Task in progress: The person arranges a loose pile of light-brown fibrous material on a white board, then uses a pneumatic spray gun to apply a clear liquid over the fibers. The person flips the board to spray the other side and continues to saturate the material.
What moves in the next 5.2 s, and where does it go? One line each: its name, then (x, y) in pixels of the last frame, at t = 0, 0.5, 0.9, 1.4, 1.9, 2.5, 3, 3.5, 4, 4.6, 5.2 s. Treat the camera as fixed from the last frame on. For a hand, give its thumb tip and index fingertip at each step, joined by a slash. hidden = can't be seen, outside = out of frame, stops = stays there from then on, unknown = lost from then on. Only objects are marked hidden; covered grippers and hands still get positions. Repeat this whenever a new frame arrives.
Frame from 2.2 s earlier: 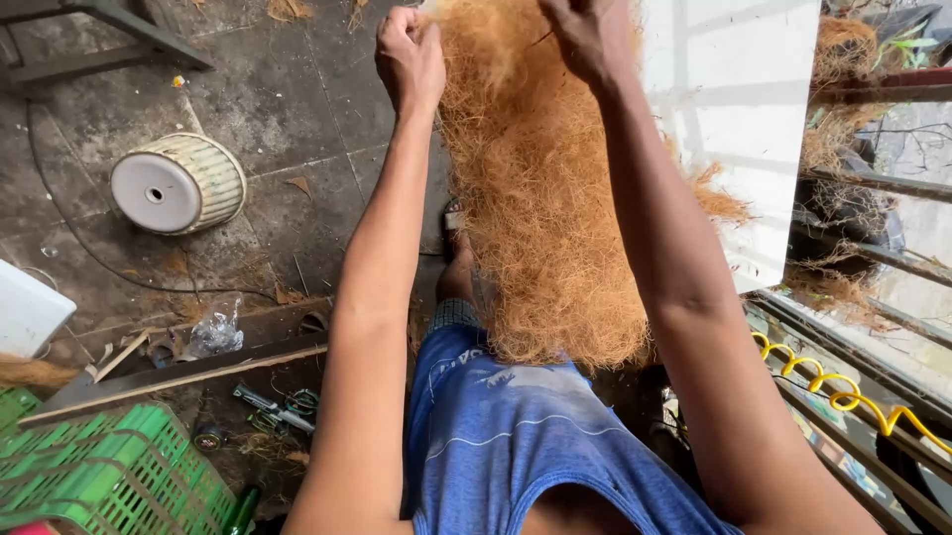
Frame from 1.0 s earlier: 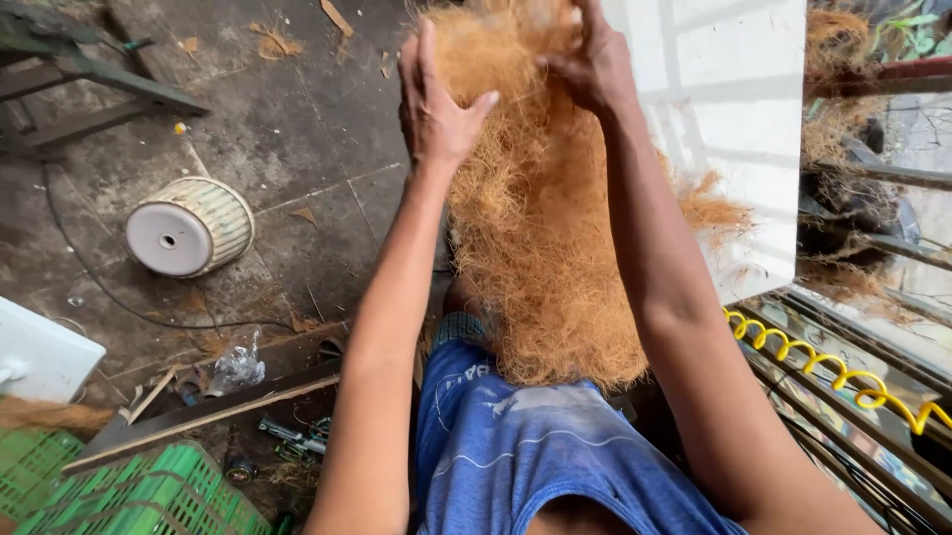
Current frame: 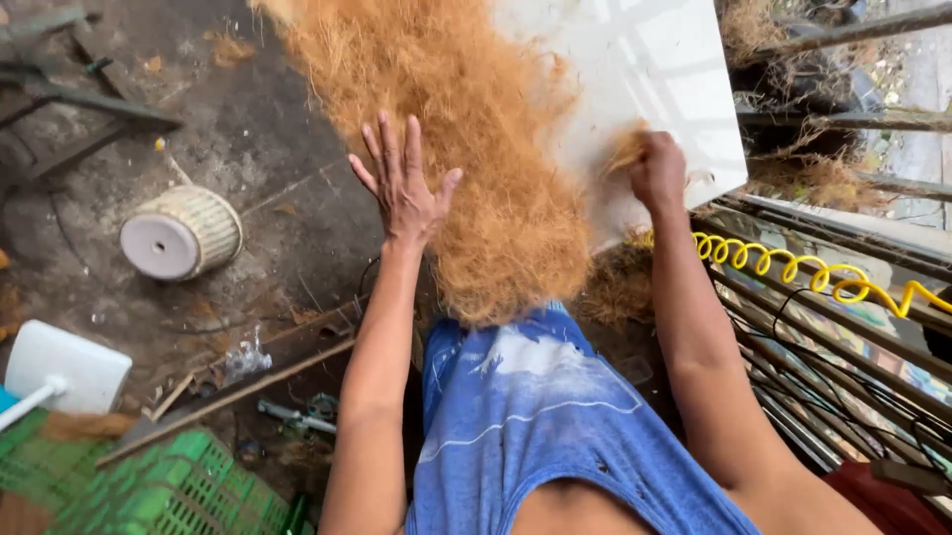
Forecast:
large pile of light-brown coconut fiber: (454, 134) (463, 206) (476, 225) (485, 224) (491, 223) (494, 235) (498, 251) (498, 244) (496, 238) (499, 244) (482, 193)
small tuft of coconut fiber: (626, 150) (646, 238) (531, 282) (556, 274) (707, 264) hidden hidden hidden hidden hidden hidden
thin dark twig: hidden hidden hidden hidden hidden (568, 249) (571, 245) (574, 242) (577, 238) (599, 189) (590, 201)
left hand: (461, 169)/(413, 119) (582, 288)/(552, 231) (488, 282)/(486, 284) (410, 239)/(413, 254) (417, 248)/(414, 250) (533, 297)/(541, 288) (522, 290)/(523, 297) (524, 303)/(517, 302) (545, 280)/(547, 283) (539, 307)/(514, 275) (505, 271)/(486, 233)
right hand: (641, 156)/(635, 136) (642, 228)/(631, 209) (519, 240)/(529, 262) (554, 234)/(569, 245) (748, 213)/(751, 165) (539, 274)/(550, 293) (545, 316)/(573, 319) (582, 262)/(587, 268) (573, 277)/(583, 280) (603, 230)/(601, 231) (640, 245)/(642, 189)

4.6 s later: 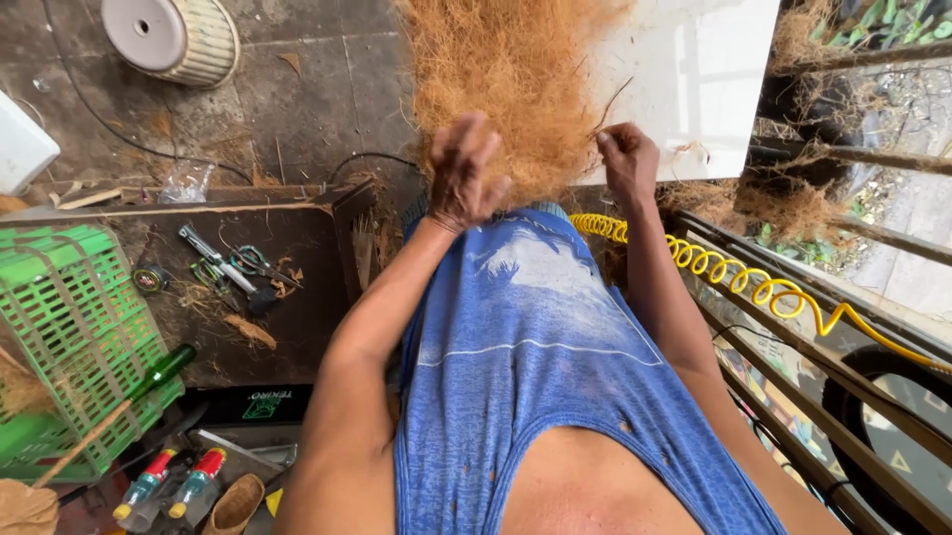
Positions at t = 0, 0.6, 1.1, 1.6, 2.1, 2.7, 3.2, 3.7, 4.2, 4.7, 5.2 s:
large pile of light-brown coconut fiber: (503, 89) (504, 50) outside outside outside outside outside outside outside outside outside
thin dark twig: (613, 101) (600, 118) stops
left hand: (512, 178)/(503, 131) (492, 145)/(491, 95) (461, 119)/(482, 69) (499, 8)/outside outside outside outside outside outside outside outside
right hand: (601, 134)/(599, 138) (635, 133)/(657, 92) (474, 131)/(532, 112) (477, 103)/(542, 100) outside outside outside outside (520, 118)/(549, 165) outside outside

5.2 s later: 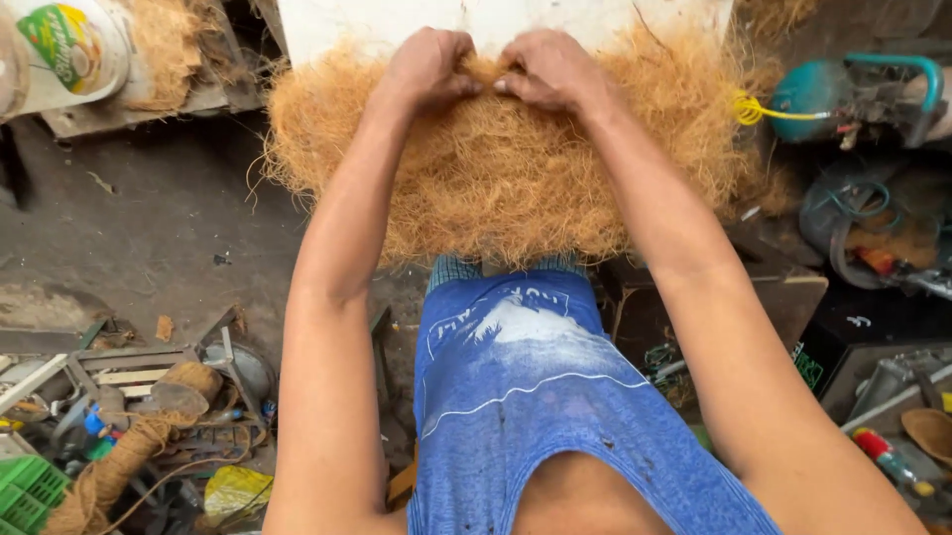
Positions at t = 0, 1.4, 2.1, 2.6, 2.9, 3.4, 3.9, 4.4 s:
large pile of light-brown coconut fiber: (503, 156) (537, 148) (547, 154) (522, 166) (513, 174) (519, 191) (524, 187) (520, 175)
left hand: (481, 87)/(463, 84) (710, 76)/(679, 68) (623, 104)/(640, 39) (524, 216)/(499, 168) (480, 239)/(452, 204) (506, 264)/(488, 226) (458, 198)/(415, 171) (453, 209)/(425, 162)
right hand: (500, 81)/(509, 84) (723, 188)/(732, 169) (699, 189)/(758, 152) (656, 179)/(703, 121) (599, 225)/(640, 159) (566, 244)/(590, 203) (501, 209)/(509, 171) (472, 206)/(466, 156)

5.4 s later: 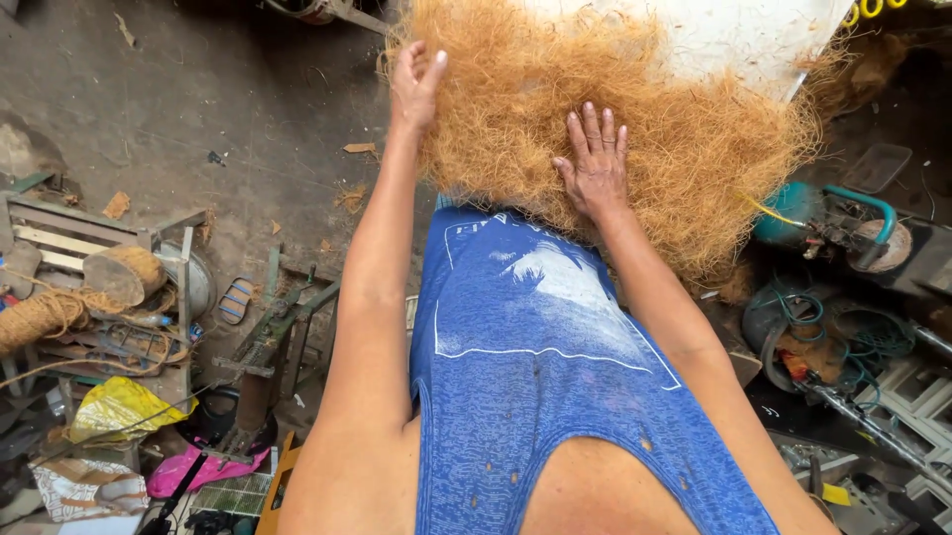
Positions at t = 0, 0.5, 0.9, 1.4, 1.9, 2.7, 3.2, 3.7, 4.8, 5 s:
large pile of light-brown coconut fiber: (602, 134) (600, 138) (603, 139) (599, 135) (604, 131) (606, 138) (581, 141) (601, 148) (601, 141) (609, 146)
left hand: (444, 51)/(423, 40) (483, 33)/outside (487, 29)/(476, 46) (477, 38)/(477, 41) (434, 35)/(418, 39) (470, 67)/(456, 53) (413, 47)/(398, 16) (552, 42)/outside (700, 140)/(717, 91) (726, 208)/(735, 155)
right hand: (554, 156)/(571, 112) (539, 90)/(564, 47) (507, 74)/(521, 19) (510, 62)/(516, 51) (531, 50)/(524, 45) (516, 53)/(517, 46) (743, 165)/(786, 153) (743, 202)/(779, 205) (787, 213)/(824, 200) (791, 203)/(830, 187)

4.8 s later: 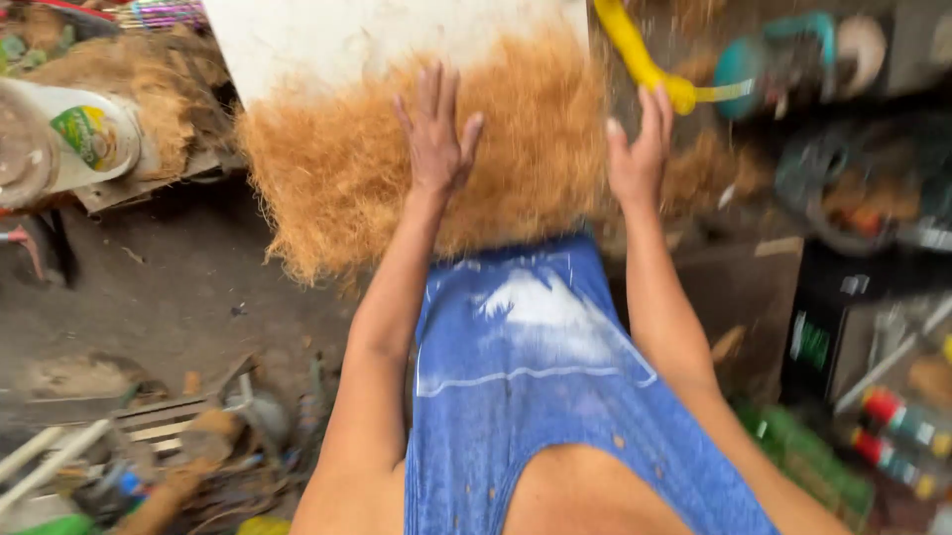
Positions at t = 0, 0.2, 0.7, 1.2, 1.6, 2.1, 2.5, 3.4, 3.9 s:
large pile of light-brown coconut fiber: (424, 156) (422, 161) (429, 180) (449, 172) (458, 160) (452, 154) (436, 159) (385, 167) (385, 167)
left hand: (481, 114)/(450, 72) (530, 160)/(500, 114) (480, 248)/(465, 263) (499, 206)/(475, 223) (468, 217)/(466, 235) (451, 241)/(448, 245) (418, 229)/(422, 231) outside outside
right hand: (616, 122)/(644, 89) (622, 108)/(639, 75) (557, 23)/outside (532, 92)/(540, 77) (448, 88)/(444, 57) (406, 77)/(414, 61) (390, 94)/(398, 89) outside unknown

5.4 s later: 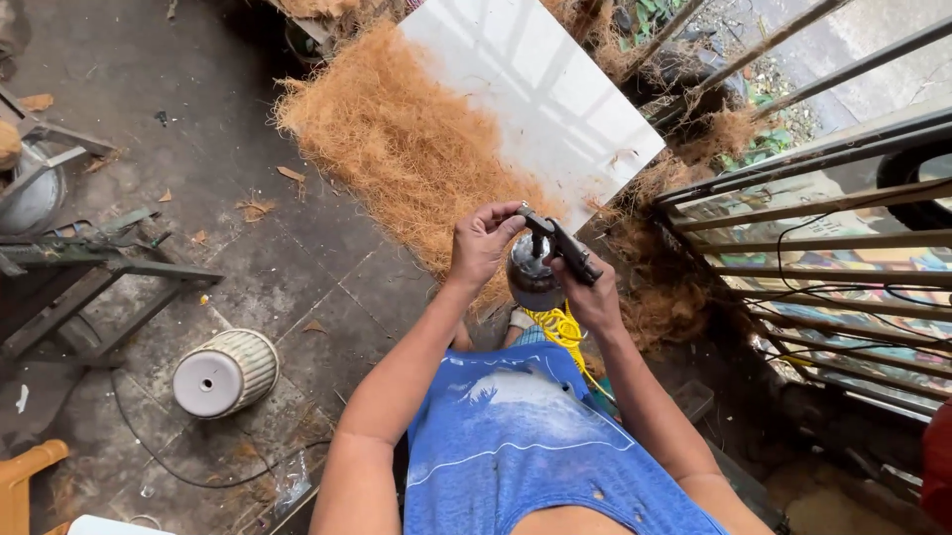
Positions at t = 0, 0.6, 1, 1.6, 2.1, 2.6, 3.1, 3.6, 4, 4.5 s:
metal spray gun with canister: (543, 253) (568, 261) (571, 268) (573, 279) (570, 280) (568, 284) (572, 284) (600, 279) (626, 296) (627, 301)
yellow coiled air hose: (561, 330) (579, 316) (578, 320) (584, 331) (581, 331) (581, 328) (581, 324) (577, 313) (581, 332) (582, 336)
left hand: (524, 217)/(520, 202) (557, 231)/(550, 223) (559, 241)/(550, 229) (560, 258)/(548, 247) (558, 257)/(548, 245) (555, 267)/(543, 257) (555, 266)/(543, 252) (602, 302)/(576, 276) (624, 318)/(619, 306) (633, 324)/(643, 294)
right hand: (547, 259)/(545, 261) (586, 271)/(591, 275) (582, 285)/(579, 277) (593, 300)/(588, 280) (585, 300)/(581, 275) (589, 306)/(583, 284) (594, 309)/(586, 289) (665, 299)/(626, 281) (702, 315)/(650, 296) (704, 317)/(649, 298)

